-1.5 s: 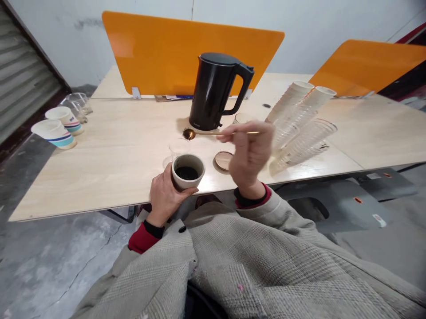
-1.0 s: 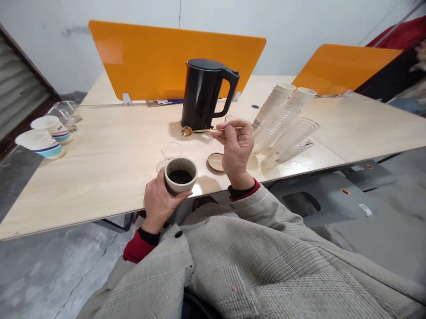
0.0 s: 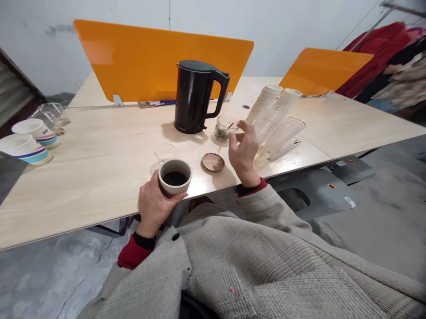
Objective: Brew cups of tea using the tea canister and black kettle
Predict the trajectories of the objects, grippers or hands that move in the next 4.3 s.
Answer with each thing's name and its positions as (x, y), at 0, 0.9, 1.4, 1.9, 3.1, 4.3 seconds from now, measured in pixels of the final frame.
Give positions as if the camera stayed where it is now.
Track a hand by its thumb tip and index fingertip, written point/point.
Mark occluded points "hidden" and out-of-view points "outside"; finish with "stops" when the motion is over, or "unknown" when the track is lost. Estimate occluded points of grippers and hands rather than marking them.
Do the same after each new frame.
beige ceramic tea canister: (175, 180) (172, 186) (171, 186) (178, 125) (159, 133) (159, 133)
round wooden canister lid: (212, 162) (173, 177) (173, 178) (182, 109) (158, 122) (158, 122)
left hand: (185, 191)/(160, 169) (180, 192)/(161, 169) (183, 194)/(163, 169) (160, 186)/(156, 177) (162, 186)/(155, 173) (158, 178)/(149, 162)
right hand: (226, 134)/(232, 123) (163, 196)/(157, 167) (167, 197)/(159, 167) (171, 125)/(170, 98) (176, 122)/(170, 126) (218, 85)/(223, 81)

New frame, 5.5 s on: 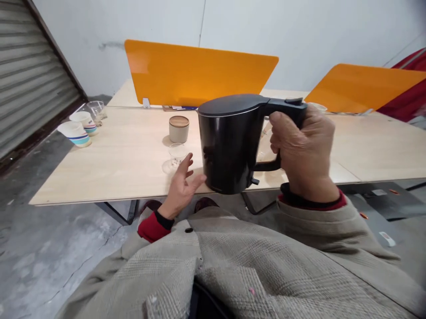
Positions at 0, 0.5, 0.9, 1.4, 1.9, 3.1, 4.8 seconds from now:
black electric kettle: (230, 144) (227, 156) (224, 155) (222, 154) (222, 153) (222, 151) hidden
left hand: (204, 175)/(194, 154) (216, 174)/(212, 164) (213, 170)/(213, 166) (210, 169)/(213, 164) (209, 166)/(212, 161) (212, 167)/(212, 160) (154, 162)/(152, 158)
right hand: (271, 110)/(275, 122) (237, 105)/(249, 114) unknown

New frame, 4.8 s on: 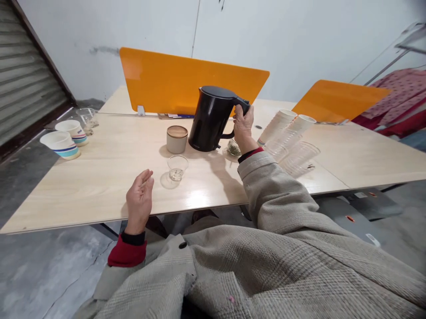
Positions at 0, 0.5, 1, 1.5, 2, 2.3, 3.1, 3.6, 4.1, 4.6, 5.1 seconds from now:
left hand: (153, 176)/(150, 171) (162, 176)/(159, 160) (167, 183)/(171, 168) (164, 179)/(162, 165) (170, 179)/(163, 167) stops

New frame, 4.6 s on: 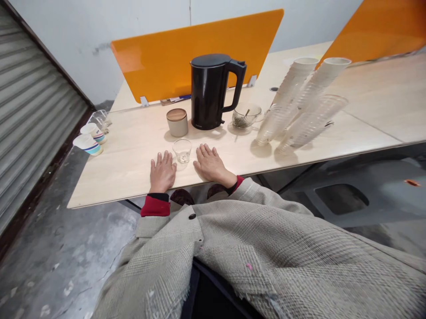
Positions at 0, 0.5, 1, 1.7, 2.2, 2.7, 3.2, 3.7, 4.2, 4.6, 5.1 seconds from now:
gold long-handled spoon: (246, 115) (246, 115) (246, 115) (246, 115) (246, 115) (246, 115) (241, 113) (245, 108) (195, 143) (189, 144) (190, 143)

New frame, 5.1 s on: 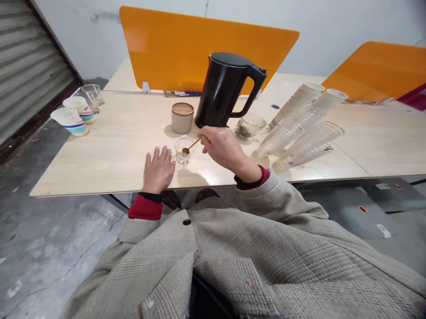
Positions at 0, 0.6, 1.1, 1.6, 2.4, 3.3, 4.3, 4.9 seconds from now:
gold long-handled spoon: (196, 142) (198, 138) (275, 110) (256, 120) (265, 125) stops
right hand: (205, 137)/(196, 141) (210, 132)/(201, 137) (304, 113)/(292, 110) (262, 116)/(257, 116) (202, 158)/(209, 144) (195, 164)/(198, 150) (195, 164)/(198, 150) unknown

